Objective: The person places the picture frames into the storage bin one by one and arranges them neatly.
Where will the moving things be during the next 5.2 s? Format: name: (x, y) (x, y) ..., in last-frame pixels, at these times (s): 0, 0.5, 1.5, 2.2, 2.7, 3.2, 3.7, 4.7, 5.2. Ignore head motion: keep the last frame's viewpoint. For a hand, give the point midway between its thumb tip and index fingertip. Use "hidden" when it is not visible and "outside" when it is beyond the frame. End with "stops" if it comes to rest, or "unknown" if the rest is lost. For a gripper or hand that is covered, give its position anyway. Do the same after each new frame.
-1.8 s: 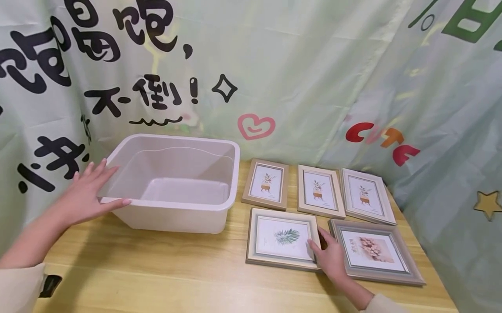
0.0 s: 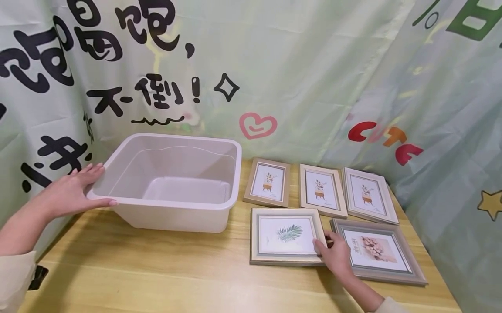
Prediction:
light wooden picture frame with green leaf print: (287, 236) (288, 231) (291, 221) (291, 214) (293, 196) (287, 175) (280, 159) (257, 133) (241, 144)
right hand: (324, 238) (328, 229) (324, 205) (312, 193) (310, 176) (304, 149) (301, 129) (296, 101) (273, 118)

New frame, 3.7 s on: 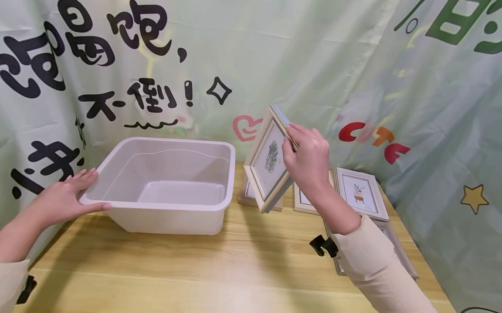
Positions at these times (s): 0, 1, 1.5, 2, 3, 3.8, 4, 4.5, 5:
light wooden picture frame with green leaf print: (271, 158) (249, 133) (234, 145) (231, 156) (219, 172) (224, 164) stops
right hand: (292, 130) (285, 102) (264, 119) (255, 135) (231, 159) (222, 171) stops

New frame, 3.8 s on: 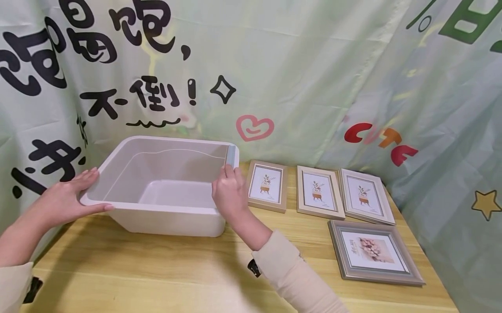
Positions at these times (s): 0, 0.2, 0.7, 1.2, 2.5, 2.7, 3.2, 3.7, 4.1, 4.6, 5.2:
right hand: (225, 172) (225, 173) (226, 175) (226, 176) (257, 164) (263, 171) (277, 189) (292, 204) (313, 212) (341, 227) (373, 235)

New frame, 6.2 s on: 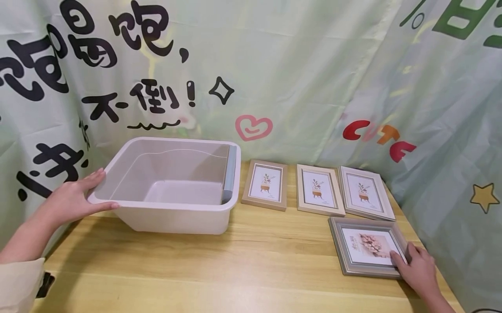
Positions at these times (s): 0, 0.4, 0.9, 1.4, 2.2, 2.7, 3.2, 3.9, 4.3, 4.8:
gray picture frame with pink flower print: (374, 247) (374, 247) (374, 246) (377, 243) (376, 235) (369, 230) (358, 225) (351, 222) (343, 212) (327, 195)
right hand: (408, 248) (416, 255) (418, 257) (419, 248) (428, 230) (419, 219) (395, 213) (381, 205) (370, 195) (355, 177)

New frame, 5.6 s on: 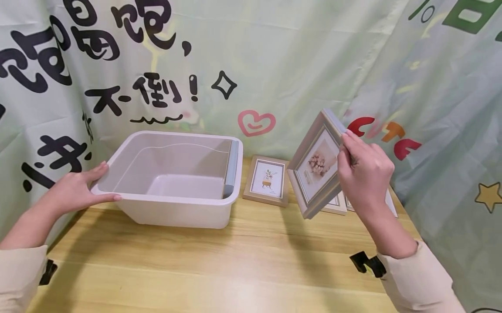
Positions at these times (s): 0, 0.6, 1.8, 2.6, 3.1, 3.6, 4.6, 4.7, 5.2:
gray picture frame with pink flower print: (319, 164) (309, 151) (256, 124) (224, 140) (219, 156) (220, 162) (223, 164) stops
right hand: (349, 137) (343, 130) (291, 93) (249, 110) (237, 128) (233, 142) (219, 166) stops

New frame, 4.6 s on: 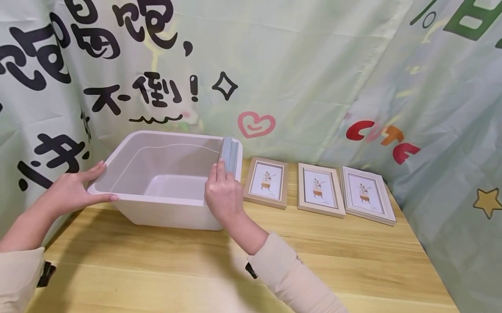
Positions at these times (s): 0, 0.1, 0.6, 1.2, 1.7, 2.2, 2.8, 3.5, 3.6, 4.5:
right hand: (219, 168) (220, 168) (220, 167) (218, 170) (228, 176) (256, 171) (262, 190) (260, 209) (261, 209) (260, 215)

